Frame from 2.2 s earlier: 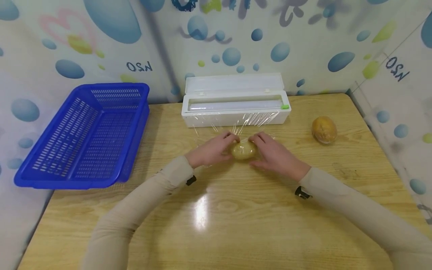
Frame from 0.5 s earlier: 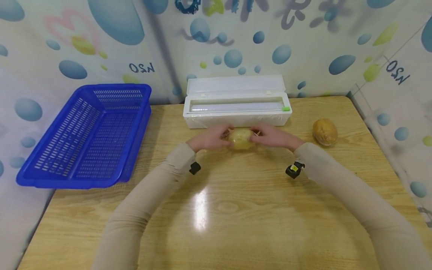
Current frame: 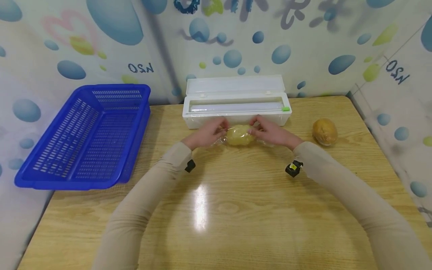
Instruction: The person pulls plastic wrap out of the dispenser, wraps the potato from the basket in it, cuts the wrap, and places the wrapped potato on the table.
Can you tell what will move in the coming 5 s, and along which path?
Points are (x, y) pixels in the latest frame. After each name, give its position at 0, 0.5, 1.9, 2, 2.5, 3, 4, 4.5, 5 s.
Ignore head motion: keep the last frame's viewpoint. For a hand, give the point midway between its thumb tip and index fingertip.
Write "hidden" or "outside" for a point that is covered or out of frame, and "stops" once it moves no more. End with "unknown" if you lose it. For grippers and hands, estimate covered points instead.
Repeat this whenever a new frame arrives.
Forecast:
clear plastic wrap sheet: (239, 132) (239, 131) (248, 131) stops
green slide cutter: (286, 109) (286, 109) (286, 109) (286, 109) (286, 109) (287, 109) (285, 109) (284, 110) (269, 110)
left hand: (224, 131) (223, 133) (226, 128) (230, 125) (253, 116) (280, 110) (278, 111) (277, 112) (261, 110)
right hand: (246, 129) (248, 130) (275, 120) (280, 117) (278, 112) stops

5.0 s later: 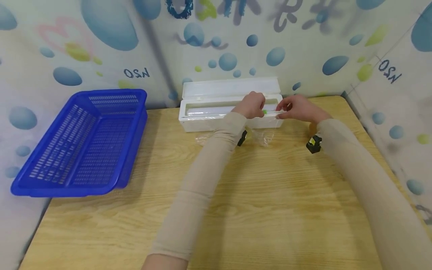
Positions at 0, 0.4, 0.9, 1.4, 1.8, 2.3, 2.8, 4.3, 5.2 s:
pale yellow potato: (234, 135) (234, 135) (234, 135) (234, 135) (234, 135) (234, 135) (234, 135) (234, 135) (227, 141)
clear plastic wrap sheet: (252, 132) (239, 132) (238, 130) (238, 131) (237, 131) (236, 132) (235, 131) (233, 130) (235, 139)
green slide cutter: (265, 112) (240, 113) (237, 114) (230, 114) (203, 115) (188, 116) (183, 115) stops
left hand: (256, 111) (234, 111) (230, 113) (220, 113) (196, 115) (180, 117) (178, 116) (189, 120) (188, 132)
right hand: (274, 115) (274, 115) (274, 115) (274, 114) (274, 115) (273, 114) (273, 114) (268, 120) (272, 129)

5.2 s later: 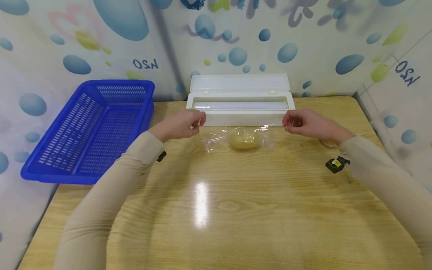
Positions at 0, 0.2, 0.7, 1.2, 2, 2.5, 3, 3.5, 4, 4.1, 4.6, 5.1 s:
pale yellow potato: (244, 138) (245, 144) (245, 147) (244, 150) (244, 142) (245, 141) (246, 142) stops
clear plastic wrap sheet: (242, 136) (243, 142) (244, 146) (244, 150) (244, 142) (245, 141) (246, 142) (246, 144) (248, 146) stops
left hand: (196, 127) (196, 132) (194, 148) (206, 159) (220, 148) (222, 148) (224, 146) (224, 142) (237, 143) (240, 145) (242, 146) (238, 145)
right hand: (281, 128) (281, 133) (284, 147) (283, 158) (268, 147) (268, 145) (258, 137) (258, 145) (260, 141) (259, 142) (255, 147) (254, 150)

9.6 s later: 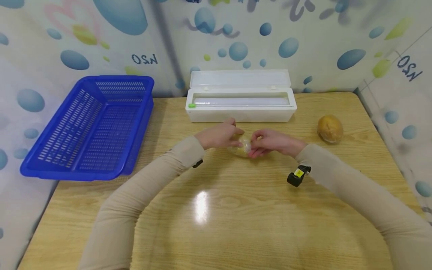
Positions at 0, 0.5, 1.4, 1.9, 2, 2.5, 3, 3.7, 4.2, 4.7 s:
left hand: (240, 140) (241, 143) (234, 145) (234, 145) (234, 145) (233, 147) (233, 148) (222, 150) (226, 158) (228, 160)
right hand: (249, 145) (248, 146) (247, 144) (247, 148) (246, 150) (249, 146) (245, 142) (240, 140) (234, 133) (230, 137)

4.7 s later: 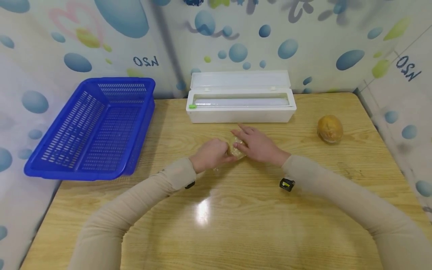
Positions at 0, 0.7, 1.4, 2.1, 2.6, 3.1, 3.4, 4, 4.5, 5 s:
pale yellow potato: (237, 147) (238, 148) (241, 148) (241, 141) (243, 138) (246, 139) (248, 139) (246, 139) stops
clear plastic wrap sheet: (236, 148) (237, 149) (241, 149) (239, 143) (242, 139) (245, 139) (247, 139) (245, 139) (243, 147) (245, 144)
left hand: (228, 160) (228, 160) (228, 158) (226, 151) (232, 151) (241, 148) (243, 151) (240, 159) (229, 165) (238, 152)
right hand: (230, 138) (232, 134) (240, 134) (238, 128) (237, 129) (237, 131) stops

